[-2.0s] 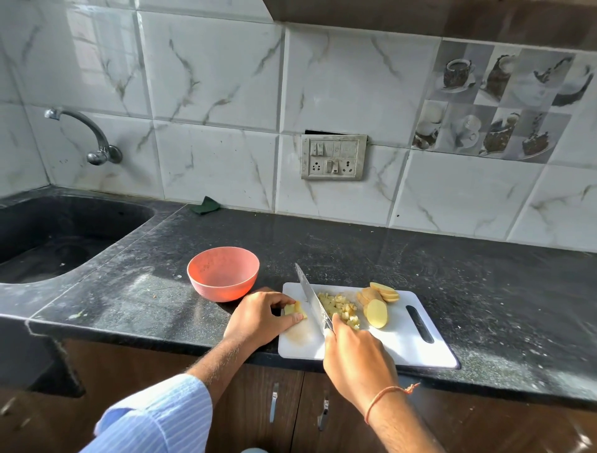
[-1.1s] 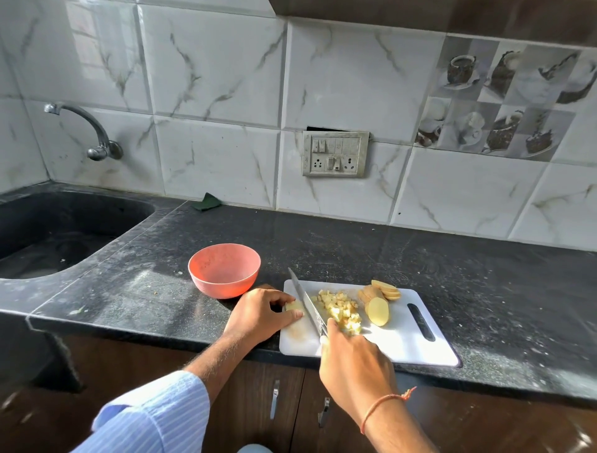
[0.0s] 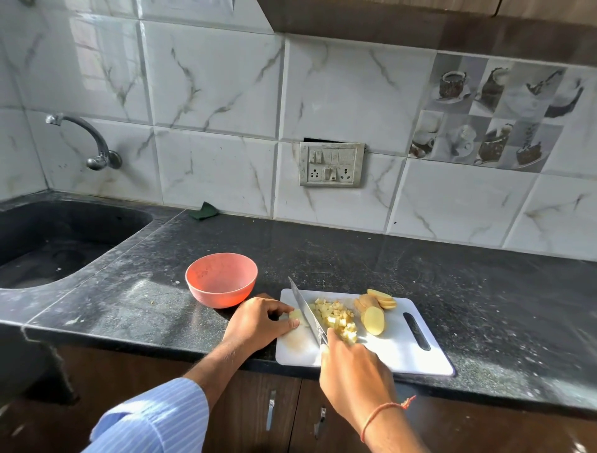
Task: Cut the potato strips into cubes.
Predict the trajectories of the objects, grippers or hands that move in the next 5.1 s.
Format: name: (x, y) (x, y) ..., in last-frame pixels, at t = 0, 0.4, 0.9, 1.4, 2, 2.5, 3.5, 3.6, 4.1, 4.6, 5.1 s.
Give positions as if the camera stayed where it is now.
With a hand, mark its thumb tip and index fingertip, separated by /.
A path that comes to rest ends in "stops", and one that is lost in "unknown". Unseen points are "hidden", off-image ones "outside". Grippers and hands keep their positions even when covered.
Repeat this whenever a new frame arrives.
kitchen knife: (309, 316) (306, 312) (306, 314) (299, 309) (304, 310) (298, 313) (298, 314) (305, 318) (351, 298) (367, 294) (365, 295)
left hand: (298, 319)/(293, 308) (297, 320)/(290, 308) (297, 319)/(292, 310) (296, 320)/(291, 311) (294, 319)/(289, 313) (293, 317)/(289, 312) (290, 317)/(289, 314) (291, 316)/(290, 313) (296, 313)/(300, 311) (286, 289)/(292, 284) (274, 299)/(268, 298)
right hand: (334, 345)/(330, 323) (322, 333)/(324, 312) (330, 345)/(328, 318) (313, 332)/(314, 324) (323, 332)/(326, 313) (314, 345)/(316, 317) (315, 345)/(316, 321) (327, 351)/(326, 323) (380, 320)/(370, 314) (389, 315)/(376, 305) (388, 316)/(377, 304)

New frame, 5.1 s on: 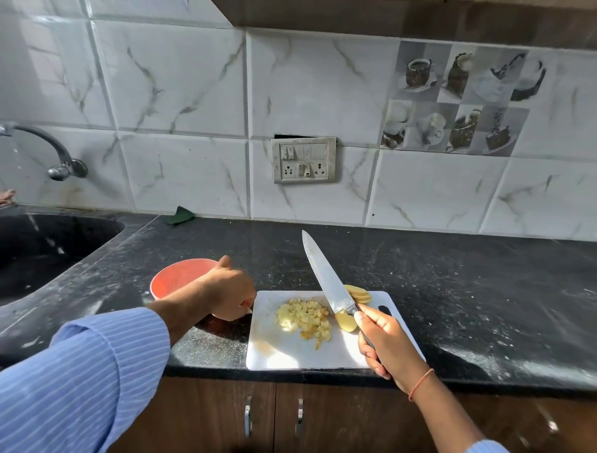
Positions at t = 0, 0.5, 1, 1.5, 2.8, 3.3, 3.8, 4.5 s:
kitchen knife: (336, 292) (320, 297) (274, 318) (283, 316) (273, 317) (271, 316) (311, 318) (371, 283)
small potato piece: (250, 305) (253, 301) (255, 297) (273, 313) (268, 314) (266, 315) hidden hidden
left hand: (246, 303)/(240, 302) (269, 320)/(268, 322) (249, 299)/(250, 304) (269, 314)/(265, 318) (264, 313)/(261, 319) (264, 311)/(263, 317) (263, 312)/(264, 318) (295, 284)/(302, 282)
right hand: (358, 312)/(348, 301) (344, 323)/(338, 307) (291, 336)/(287, 346) (299, 330)/(301, 319) (286, 341)/(292, 313) (282, 336)/(288, 312) (334, 332)/(324, 341) (391, 307)/(385, 322)

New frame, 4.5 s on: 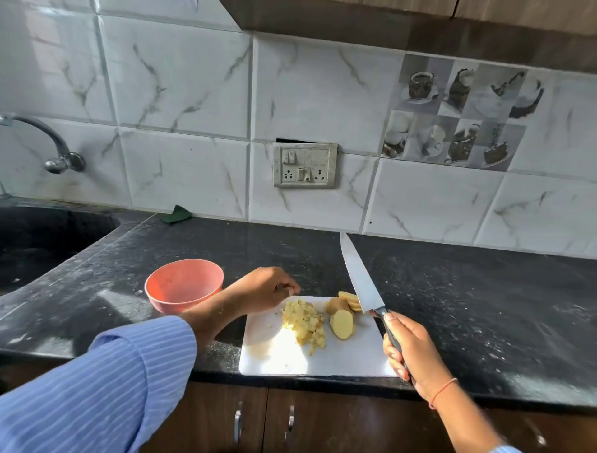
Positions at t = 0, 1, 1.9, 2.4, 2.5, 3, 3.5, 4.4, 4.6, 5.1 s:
kitchen knife: (367, 290) (374, 285) (314, 308) (282, 318) (278, 322) (289, 324) (288, 322) (284, 322) (284, 319) (274, 315)
stack of potato slices: (342, 324) (345, 322) (267, 323) (259, 327) (254, 322) (256, 311) (270, 321) stops
left hand: (291, 289)/(298, 288) (342, 324)/(346, 304) (275, 339)/(264, 308) (272, 343)/(261, 317) (268, 341)/(256, 312) (255, 326)/(255, 290) (271, 331)/(266, 298) (272, 333)/(263, 312) stops
right hand: (387, 316)/(379, 331) (394, 312)/(380, 321) (333, 331)/(329, 322) (299, 334)/(300, 326) (295, 336)/(294, 334) (306, 342)/(309, 334) (304, 340)/(309, 329) (301, 341)/(303, 338) (300, 336)/(306, 320) (291, 339)/(294, 328)

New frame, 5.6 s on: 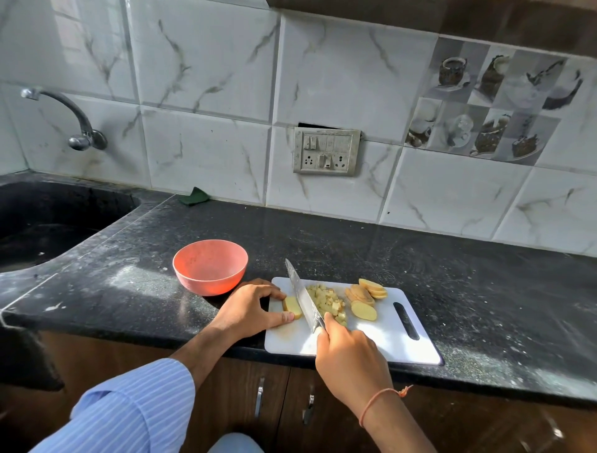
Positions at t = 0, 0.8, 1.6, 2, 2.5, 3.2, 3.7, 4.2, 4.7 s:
kitchen knife: (306, 302) (302, 302) (300, 304) (298, 302) (297, 308) (291, 296) (298, 303) (296, 302) (291, 300)
right hand: (327, 320)/(325, 302) (318, 325)/(322, 305) (314, 327)/(318, 322) (311, 322)/(312, 327) (308, 332)/(313, 315) (301, 319)/(303, 316) (313, 327)/(315, 316) (310, 324)/(311, 334) (304, 320)/(305, 322)

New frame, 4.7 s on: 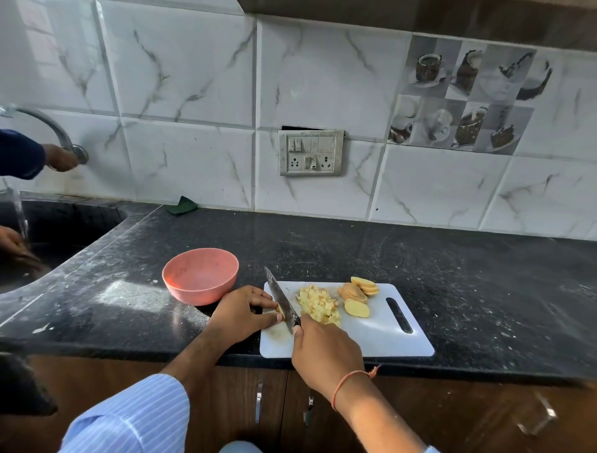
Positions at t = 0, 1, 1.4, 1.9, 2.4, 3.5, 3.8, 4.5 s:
kitchen knife: (284, 304) (311, 281) (311, 281) (324, 271) (328, 270) (325, 272) (312, 289) (301, 303)
thin potato strip: hidden hidden hidden (296, 264) (293, 291) hidden hidden hidden
left hand: (282, 318)/(277, 307) (278, 307)/(275, 302) (299, 266)/(304, 273) (305, 279)/(308, 275) (281, 288)/(291, 290) (282, 319)/(286, 298) (275, 321)/(279, 299) (264, 305)/(273, 304)
right hand: (297, 323)/(299, 324) (334, 301)/(326, 322) (339, 298)/(330, 324) (345, 292)/(334, 316) (350, 291)/(336, 314) (347, 292)/(335, 314) (327, 310)/(331, 328) (313, 320)/(317, 325)

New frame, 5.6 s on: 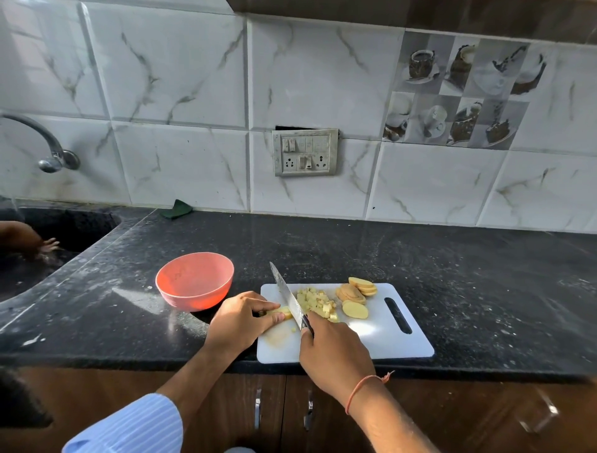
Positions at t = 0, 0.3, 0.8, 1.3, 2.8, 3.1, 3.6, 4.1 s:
kitchen knife: (292, 303) (286, 297) (295, 297) (281, 299) (289, 297) (280, 305) (287, 304) (278, 304)
right hand: (303, 323)/(304, 318) (300, 330)/(301, 308) (307, 316)/(308, 312) (295, 326)/(294, 306) (303, 316)/(305, 299) (294, 331)/(297, 311) (303, 332)/(304, 311) (295, 332)/(297, 305)

